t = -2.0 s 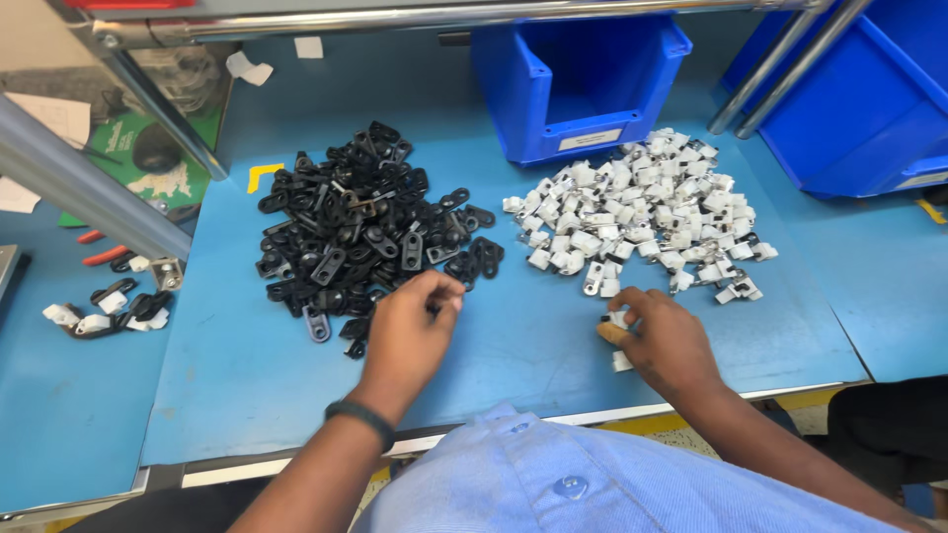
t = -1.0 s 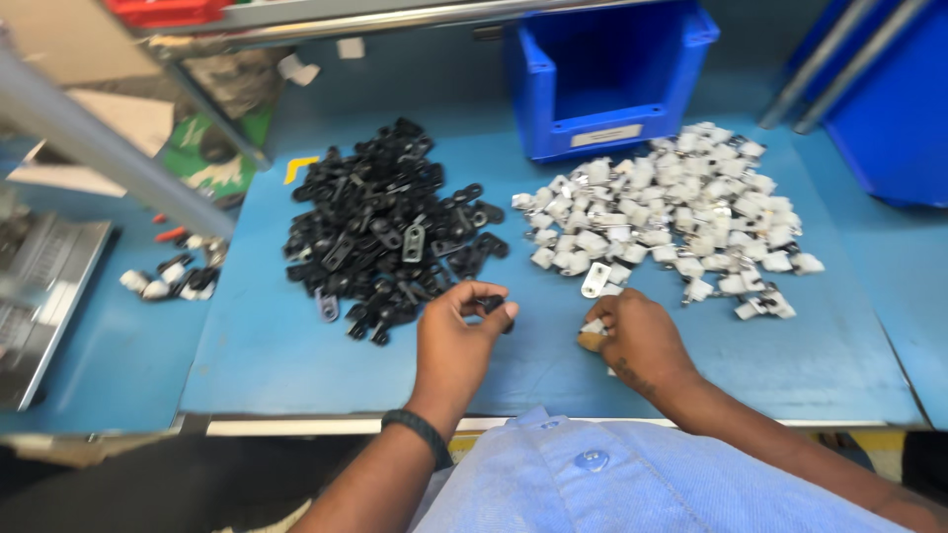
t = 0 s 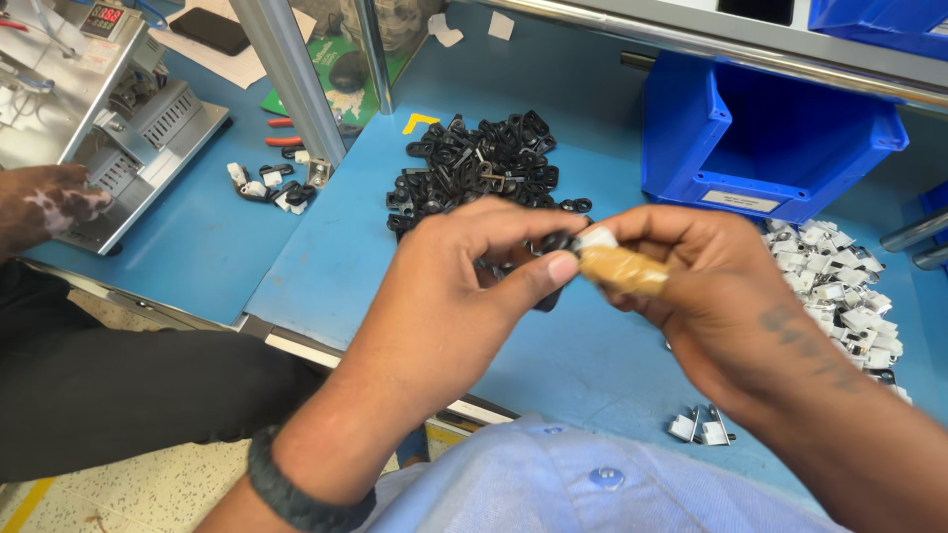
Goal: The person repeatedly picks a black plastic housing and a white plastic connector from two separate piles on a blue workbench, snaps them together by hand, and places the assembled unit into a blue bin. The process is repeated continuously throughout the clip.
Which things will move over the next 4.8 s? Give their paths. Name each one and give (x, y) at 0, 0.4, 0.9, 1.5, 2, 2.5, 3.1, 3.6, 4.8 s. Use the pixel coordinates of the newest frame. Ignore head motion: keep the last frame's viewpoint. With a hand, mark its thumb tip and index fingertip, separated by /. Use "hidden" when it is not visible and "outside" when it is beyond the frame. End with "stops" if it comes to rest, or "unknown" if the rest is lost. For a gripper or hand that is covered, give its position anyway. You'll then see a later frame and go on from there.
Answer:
black plastic housing: (552, 261) (666, 156) (614, 160) (585, 128) (573, 136) (690, 171) outside outside hidden
white plastic connector: (595, 241) (723, 113) (641, 155) (614, 105) (630, 104) (788, 145) outside outside (226, 172)
left hand: (568, 271)/(579, 226) (701, 180)/(672, 78) (633, 204)/(637, 105) (618, 149)/(617, 96) (673, 131)/(645, 80) (863, 155)/(810, 120) outside outside (291, 174)/(281, 164)
right hand: (604, 262)/(585, 244) (731, 142)/(712, 121) (672, 177)/(661, 158) (639, 138)/(611, 133) (694, 158)/(635, 129) (835, 234)/(752, 177) outside outside (617, 311)/(626, 313)

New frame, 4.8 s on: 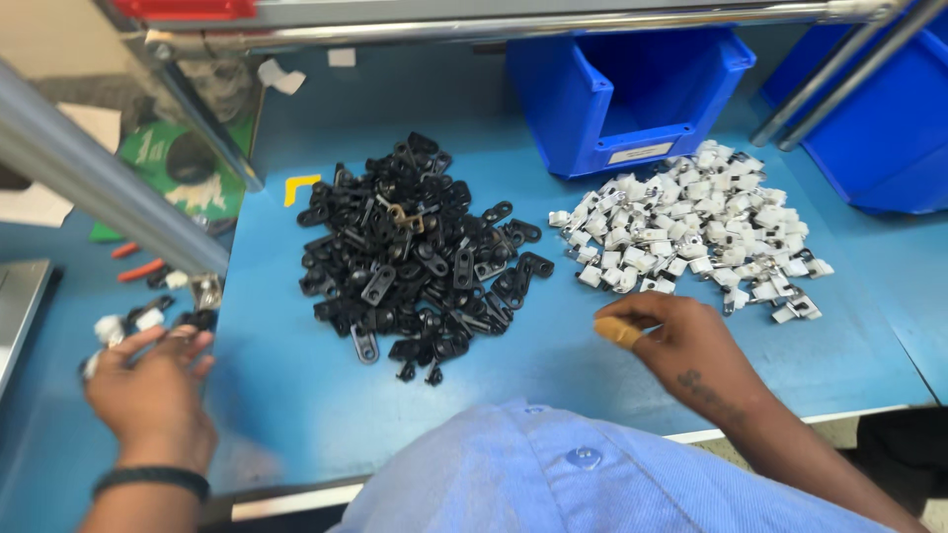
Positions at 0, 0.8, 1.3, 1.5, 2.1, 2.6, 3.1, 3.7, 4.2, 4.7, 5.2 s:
white plastic connector: (93, 364) (65, 406) (43, 437) stops
black plastic housing: (511, 286) (531, 281) (588, 302) (594, 327) (585, 354) (579, 381) (639, 318) (686, 329) (694, 410) (628, 435) (816, 517)
white plastic connector: hidden (589, 270) (631, 292) (616, 309) (588, 301) (604, 360) (632, 252) (649, 265) (622, 329) (585, 315) (657, 330)
left hand: (184, 332)/(164, 326) (536, 305)/(528, 262) (599, 318)/(564, 279) (605, 332)/(576, 304) (561, 336)/(533, 305) (560, 340)/(550, 320) (625, 310)/(589, 237) (666, 311)/(593, 222) (652, 369)/(609, 281) (621, 349)/(552, 345) (718, 343)/(652, 336)
right hand: (602, 328)/(607, 323) (610, 302)/(587, 287) (619, 294)/(604, 280) (607, 295)/(585, 293) (583, 325)/(559, 296) (603, 357)/(578, 330) (634, 245)/(598, 245) (655, 262)/(625, 230) (637, 262)/(617, 292) (635, 306)/(570, 289) (738, 324)/(613, 301)

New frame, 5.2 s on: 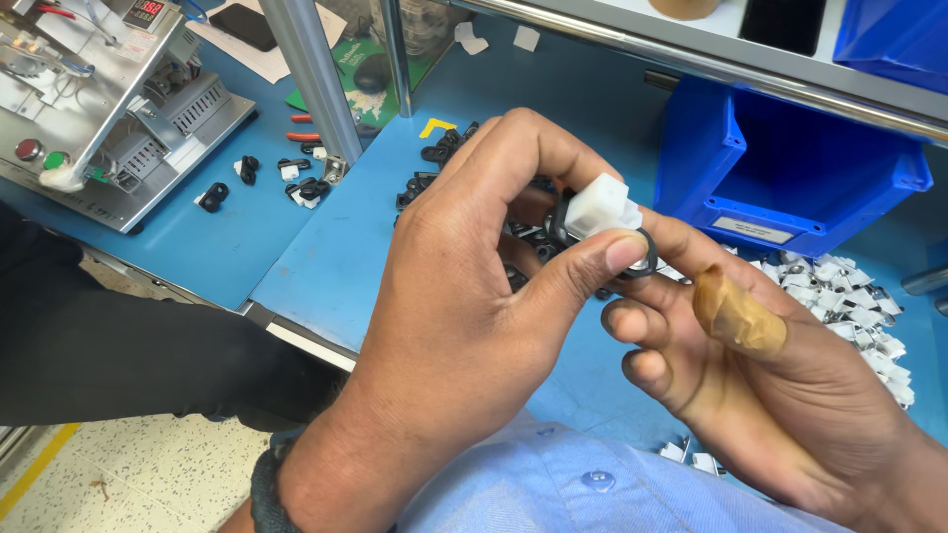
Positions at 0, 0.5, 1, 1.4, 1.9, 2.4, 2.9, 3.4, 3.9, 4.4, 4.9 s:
black plastic housing: (570, 222) (655, 329) (632, 355) (474, 214) (279, 104) (236, 167) (255, 184) hidden hidden hidden hidden
white plastic connector: (601, 207) (640, 283) (601, 352) (523, 259) (428, 163) (324, 175) (263, 182) hidden hidden hidden hidden
black plastic housing: (602, 282) (602, 282) (602, 282) (602, 282) (602, 282) (602, 282) (602, 282) (639, 298) (818, 410) (854, 369) (946, 259)
white plastic connector: hidden hidden hidden hidden hidden hidden (692, 458) (769, 437) (930, 421) outside outside
left hand: (644, 242)/(595, 209) (664, 307)/(621, 286) (604, 278)/(627, 261) (506, 186)/(531, 157) (391, 155)/(417, 141) (246, 194)/(232, 183) (566, 282)/(577, 271) (665, 318)/(662, 293) (916, 408)/(897, 396) outside outside
right hand: (691, 278)/(609, 234) (703, 289)/(652, 236) (656, 300)/(640, 280) (544, 203)/(532, 193) (442, 195)/(430, 119) (555, 401)/(563, 386) (672, 461)/(688, 455) (751, 443)/(747, 419) (929, 453)/(936, 421) outside/(936, 386) outside

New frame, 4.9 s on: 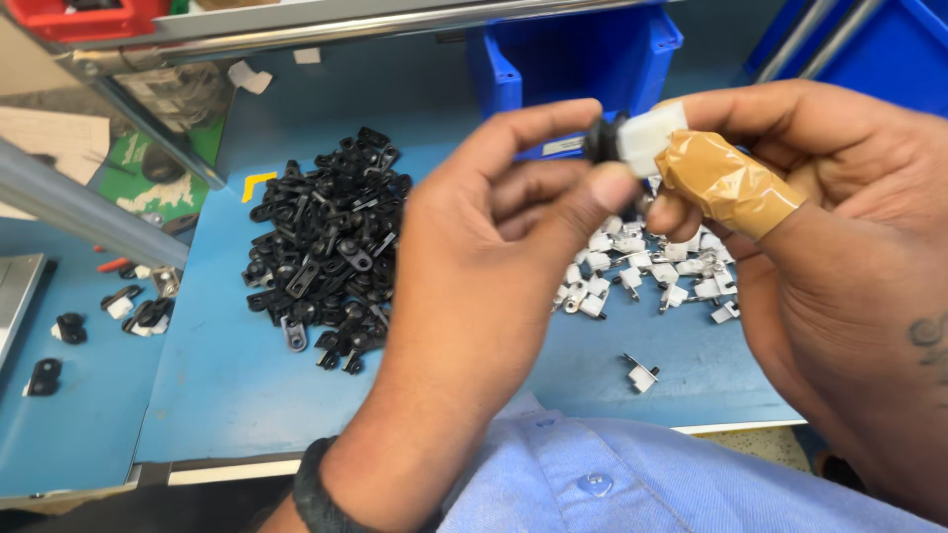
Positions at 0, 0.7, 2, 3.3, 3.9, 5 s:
black plastic housing: (606, 148) (431, 235) (383, 289) (317, 251) (288, 343) hidden
white plastic connector: (650, 139) (390, 239) (379, 291) (290, 339) (262, 335) hidden
left hand: (624, 185)/(603, 117) (380, 288)/(369, 215) (403, 319)/(352, 306) (200, 317)/(240, 280) (246, 345)/(265, 350) (43, 292)/(49, 287)
right hand: (684, 167)/(667, 118) (444, 215)/(427, 239) (458, 283)/(412, 274) (286, 297)/(288, 288) (251, 348)/(227, 317) unknown

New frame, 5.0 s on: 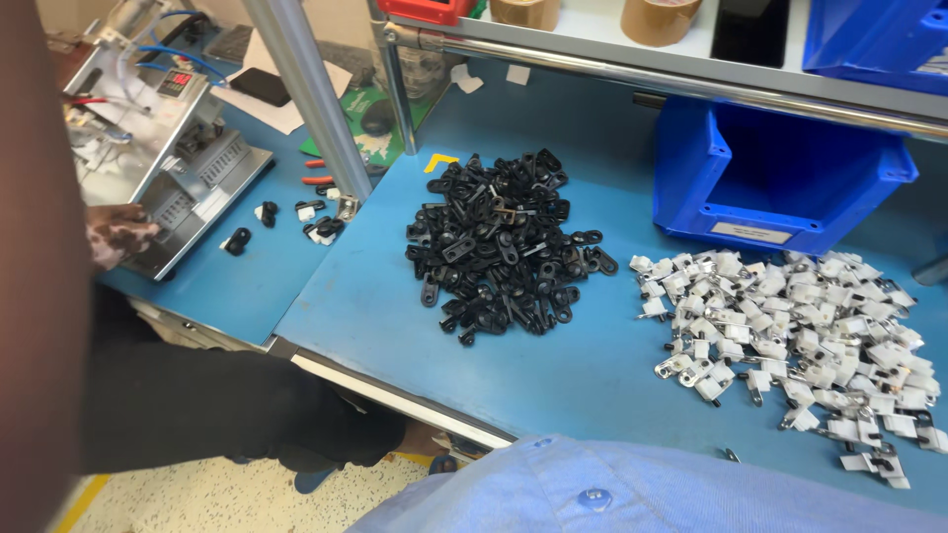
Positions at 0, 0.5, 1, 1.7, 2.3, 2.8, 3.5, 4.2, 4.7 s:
black plastic housing: hidden hidden hidden (242, 196) hidden hidden hidden hidden (258, 212)
white plastic connector: hidden hidden hidden (244, 194) hidden hidden hidden hidden (268, 212)
black plastic housing: hidden hidden hidden hidden (626, 250) (677, 218) (831, 453) outside (747, 276)
white plastic connector: hidden hidden hidden hidden (786, 485) (847, 494) (886, 476) outside (768, 292)
left hand: (307, 170)/(308, 169) (328, 214)/(328, 218) (249, 186)/(252, 189) (257, 224)/(250, 209) (627, 244)/(629, 230) (671, 227)/(662, 220) (861, 466)/(853, 447) outside (747, 320)/(781, 235)

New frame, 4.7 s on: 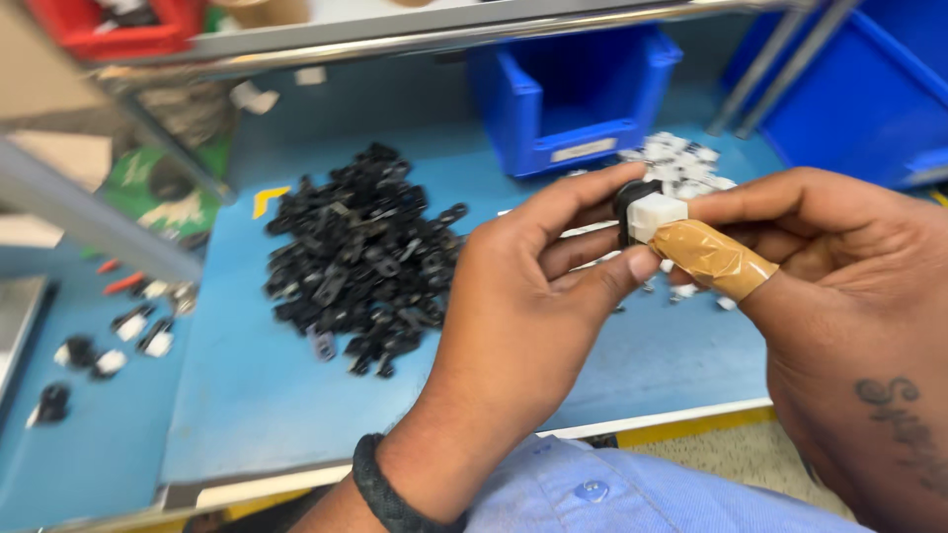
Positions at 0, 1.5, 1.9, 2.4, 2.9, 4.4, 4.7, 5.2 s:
black plastic housing: (633, 210) (157, 256) (229, 270) (258, 258) (199, 207) (165, 315) hidden hidden
white plastic connector: (656, 218) (185, 242) (249, 262) (252, 305) (212, 222) (163, 313) hidden hidden
white plastic connector: hidden hidden hidden hidden hidden (594, 297) (610, 307) (622, 297)
white plastic connector: hidden hidden hidden hidden hidden (506, 210) (554, 224) (573, 209)
left hand: (653, 253)/(643, 161) (230, 261)/(199, 231) (316, 269)/(284, 252) (316, 256)/(351, 245) (207, 199)/(242, 180) (488, 332)/(489, 308) (561, 243)/(553, 210) (589, 213)/(575, 198)
right hand: (684, 240)/(682, 207) (320, 252)/(317, 226) (406, 252)/(400, 221) (396, 283)/(405, 278) (297, 248)/(278, 199) (581, 341)/(588, 294) (605, 363)/(610, 306) (696, 319)/(679, 279)

